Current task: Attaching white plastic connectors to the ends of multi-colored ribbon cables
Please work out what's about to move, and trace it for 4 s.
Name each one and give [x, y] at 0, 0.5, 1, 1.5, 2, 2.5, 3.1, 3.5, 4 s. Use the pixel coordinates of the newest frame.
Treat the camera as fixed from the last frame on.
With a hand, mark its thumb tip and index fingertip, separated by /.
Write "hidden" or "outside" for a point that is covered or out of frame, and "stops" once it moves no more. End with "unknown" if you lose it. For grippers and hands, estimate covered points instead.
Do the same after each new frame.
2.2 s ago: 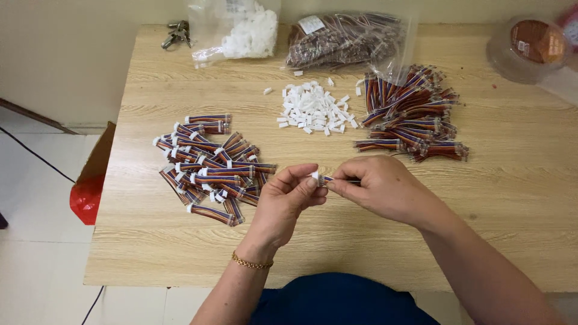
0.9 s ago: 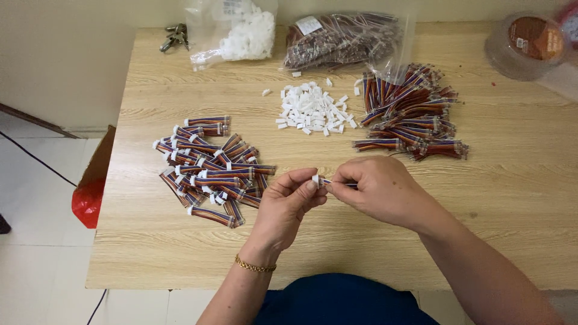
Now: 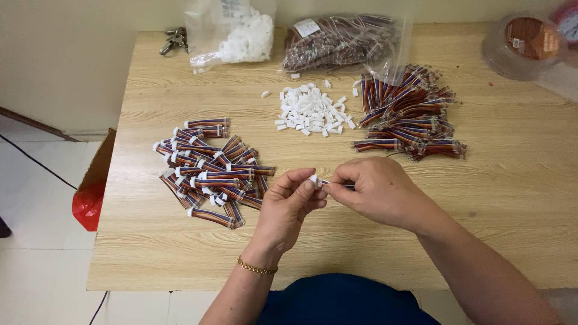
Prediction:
left hand: [311, 184]/[314, 173] [311, 182]/[313, 171] [312, 183]/[313, 172] [309, 182]/[312, 171] [316, 181]/[319, 176] [314, 182]/[318, 177] [326, 184]/[328, 182] [322, 181]/[325, 181] [308, 179]/[314, 169]
right hand: [332, 187]/[341, 193] [332, 186]/[338, 193] [332, 183]/[342, 190] [331, 186]/[336, 194] [329, 177]/[332, 188] [325, 185]/[325, 194] [334, 194]/[333, 198] [331, 191]/[329, 196] [331, 184]/[333, 192]

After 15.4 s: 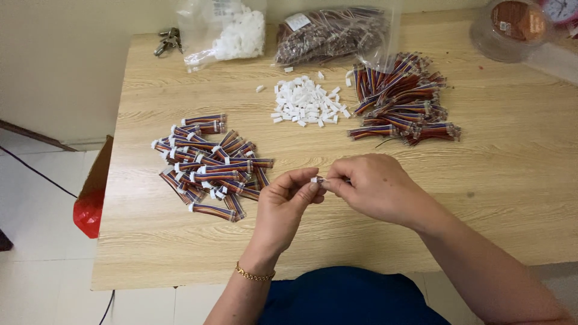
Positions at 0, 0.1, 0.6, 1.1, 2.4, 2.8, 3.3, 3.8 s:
multi-colored ribbon cable: [332, 181] [333, 181] [333, 180] [336, 183] [336, 180] [335, 186] [333, 194] [334, 192]
left hand: [315, 185]/[315, 170] [314, 186]/[314, 171] [314, 185]/[314, 172] [317, 187]/[317, 174] [316, 186]/[317, 173] [316, 192]/[318, 180] [315, 196]/[319, 186] [317, 197]/[321, 187]

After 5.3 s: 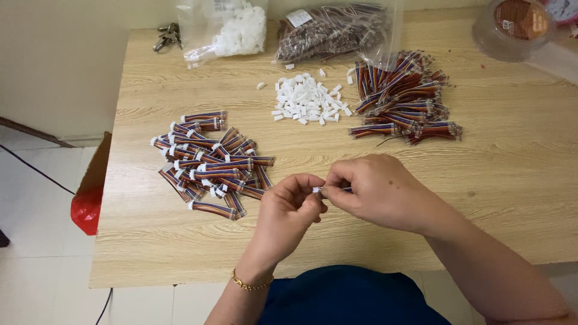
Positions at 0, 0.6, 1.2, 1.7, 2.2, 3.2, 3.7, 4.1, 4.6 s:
left hand: [318, 199]/[323, 184] [317, 195]/[321, 188] [319, 199]/[322, 190] [318, 199]/[325, 193] [317, 203]/[323, 197] [312, 199]/[317, 191] stops
right hand: [327, 188]/[339, 197] [329, 191]/[335, 194] [329, 196]/[336, 196] [330, 195]/[335, 197] [332, 199]/[337, 200] [326, 196]/[335, 204] [329, 197]/[333, 203] [325, 194]/[333, 199] [322, 191]/[334, 198]

